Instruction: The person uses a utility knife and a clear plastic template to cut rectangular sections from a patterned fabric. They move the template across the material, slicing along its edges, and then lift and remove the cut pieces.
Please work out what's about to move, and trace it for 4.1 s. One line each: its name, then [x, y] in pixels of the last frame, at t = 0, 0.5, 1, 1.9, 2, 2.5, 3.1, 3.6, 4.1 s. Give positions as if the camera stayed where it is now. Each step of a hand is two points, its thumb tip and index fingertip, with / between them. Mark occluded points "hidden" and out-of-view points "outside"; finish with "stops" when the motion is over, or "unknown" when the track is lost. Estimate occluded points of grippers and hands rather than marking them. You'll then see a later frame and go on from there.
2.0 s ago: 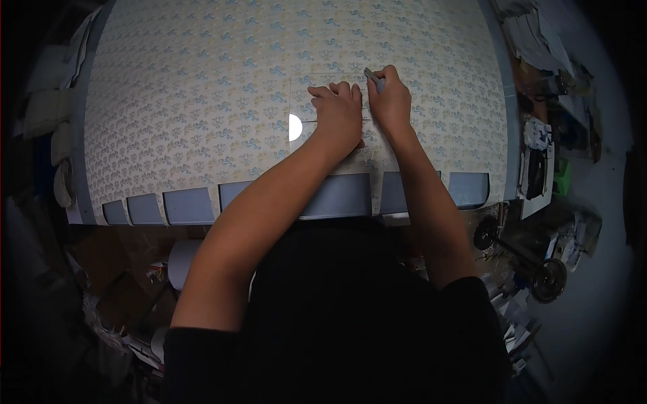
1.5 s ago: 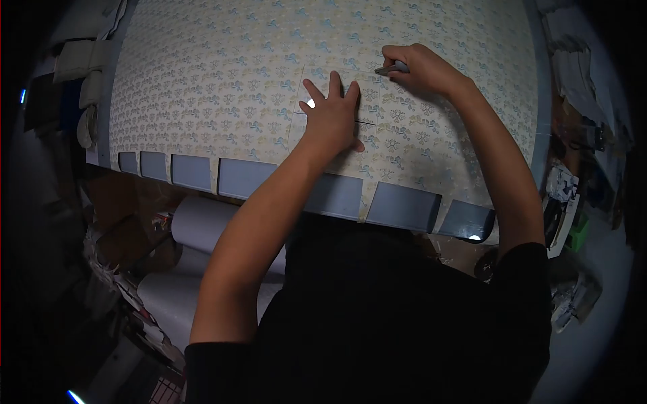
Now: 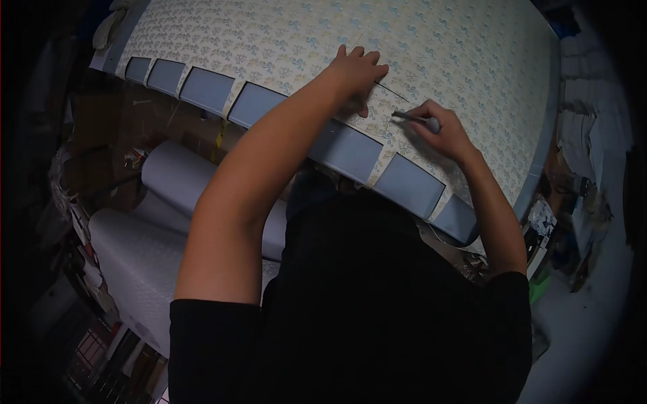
grey utility knife: [417, 120] [400, 140] [394, 139] [362, 131] [355, 129] [337, 120] [340, 107] [341, 96] [340, 98]
left hand: [363, 110]/[385, 68] [352, 117]/[386, 68] [352, 115]/[387, 68] [351, 113]/[386, 66] [352, 109]/[387, 65] [346, 101]/[386, 70] [352, 87]/[376, 67] [344, 81]/[378, 67] [348, 82]/[376, 66]
right hand: [413, 127]/[412, 117] [405, 145]/[394, 137] [403, 138]/[401, 136] [366, 140]/[367, 129] [360, 136]/[360, 125] [339, 125]/[343, 117] [336, 111]/[343, 103] [349, 102]/[337, 96] [345, 97]/[329, 96]

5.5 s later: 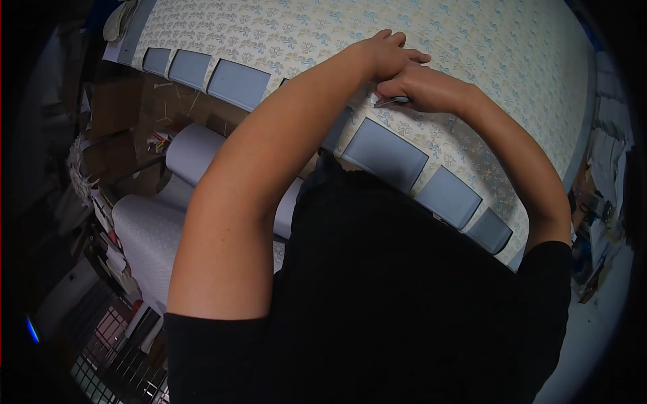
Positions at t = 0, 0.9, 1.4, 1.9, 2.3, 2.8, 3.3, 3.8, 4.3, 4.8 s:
grey utility knife: [392, 100] [388, 106] [386, 109] [393, 121] [380, 119] [377, 118] [377, 114] [376, 110] [376, 107] [378, 98]
left hand: [398, 82]/[427, 66] [396, 81]/[427, 66] [397, 79]/[423, 71] [381, 89]/[425, 76] [386, 91]/[433, 79] [385, 89]/[431, 82] [412, 94]/[432, 91] [388, 90]/[432, 85] [389, 89]/[430, 86] [395, 87]/[427, 86]
right hand: [392, 103]/[387, 99] [396, 99]/[389, 103] [392, 103]/[386, 107] [384, 129]/[385, 120] [373, 118]/[382, 111] [374, 116]/[383, 114] [372, 116]/[381, 114] [368, 108]/[379, 108] [370, 104]/[382, 106] [374, 91]/[384, 95]

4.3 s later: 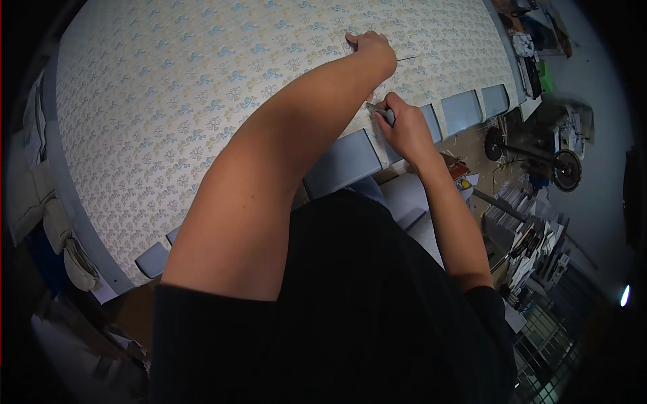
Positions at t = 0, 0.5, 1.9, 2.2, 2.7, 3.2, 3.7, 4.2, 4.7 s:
grey utility knife: [382, 112] [375, 105] [356, 52] [417, 95] [390, 79] [392, 80] [359, 112] [362, 111] [366, 109]
clear plastic template: [390, 85] [390, 85] [390, 82] [373, 84] [301, 119] [316, 118] [314, 118] [311, 120] [316, 117]
left hand: [361, 89]/[377, 57] [362, 83]/[375, 59] [343, 39]/[347, 24] [310, 59]/[302, 39] [252, 132]/[231, 112] [306, 146]/[279, 116] [305, 153]/[279, 128] unknown
right hand: [376, 114]/[385, 107] [368, 103]/[377, 99] [348, 54]/[357, 48] [410, 94]/[409, 90] [385, 85]/[385, 74] [385, 87]/[383, 77] [341, 140]/[342, 107] [339, 135]/[352, 125] [344, 135]/[356, 122]

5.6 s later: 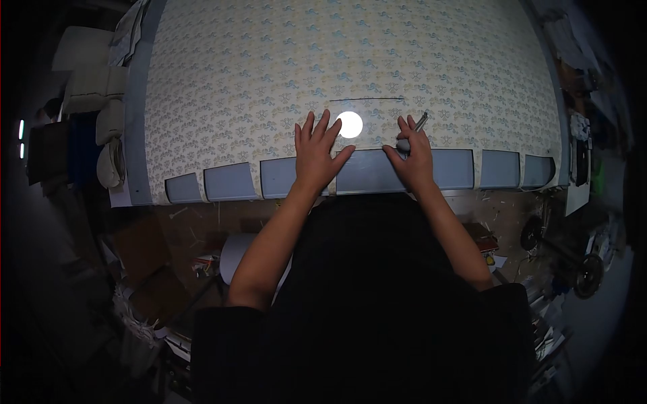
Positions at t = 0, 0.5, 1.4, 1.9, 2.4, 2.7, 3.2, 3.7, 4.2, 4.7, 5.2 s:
grey utility knife: [413, 132] [414, 133] [415, 133] [415, 133] [415, 133] [415, 132] [414, 132] [438, 140] [415, 149] stops
right hand: [387, 147]/[399, 119] [388, 149]/[399, 124] [387, 150]/[401, 142] [386, 149]/[399, 121] [387, 149]/[401, 139] [387, 149]/[398, 129] [387, 149]/[400, 122] [419, 147]/[428, 137] [413, 154]/[418, 145] stops

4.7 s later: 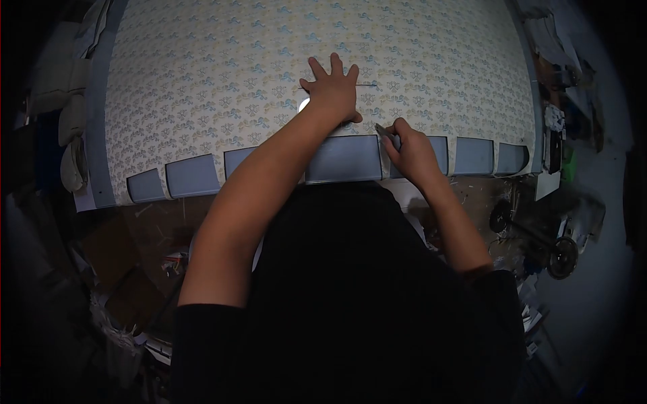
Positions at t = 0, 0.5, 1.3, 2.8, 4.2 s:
grey utility knife: [388, 136] [386, 135] [391, 124] [400, 132] [391, 101]
clear plastic template: [339, 110] [339, 110] [339, 110] [342, 64] [341, 66]
left hand: [356, 119]/[353, 68] [356, 117]/[353, 66] [347, 115]/[350, 64] [364, 107]/[355, 61] [358, 102]/[353, 55]
right hand: [385, 140]/[394, 134] [383, 138]/[390, 133] [392, 128]/[398, 120] [394, 131]/[401, 128] [386, 100]/[396, 97]

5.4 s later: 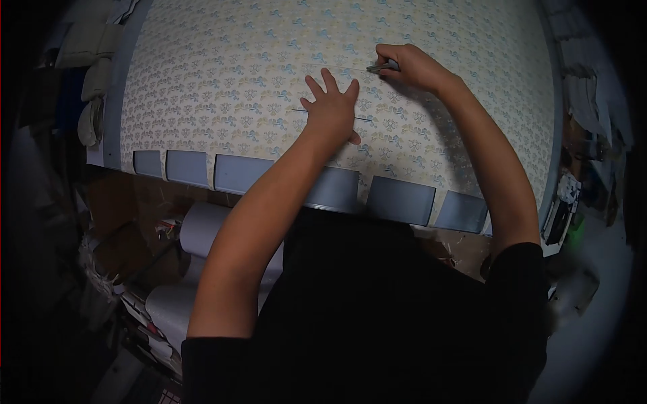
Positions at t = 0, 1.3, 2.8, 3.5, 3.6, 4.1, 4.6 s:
grey utility knife: [384, 67] [377, 56] [354, 169] [328, 168] [321, 168] [304, 165] [302, 155]
clear plastic template: [333, 92] [331, 92] [333, 129] stops
left hand: [355, 142]/[354, 82] [350, 138]/[330, 104] [333, 150]/[329, 104] [314, 135]/[332, 101] [302, 140]/[332, 102] [309, 136]/[336, 101] [308, 118]/[316, 96]
right hand: [382, 75]/[384, 65] [371, 63]/[375, 56] [360, 175]/[360, 167] [334, 174]/[332, 166] [327, 174]/[326, 167] [306, 172]/[307, 163] [297, 159]/[300, 149]

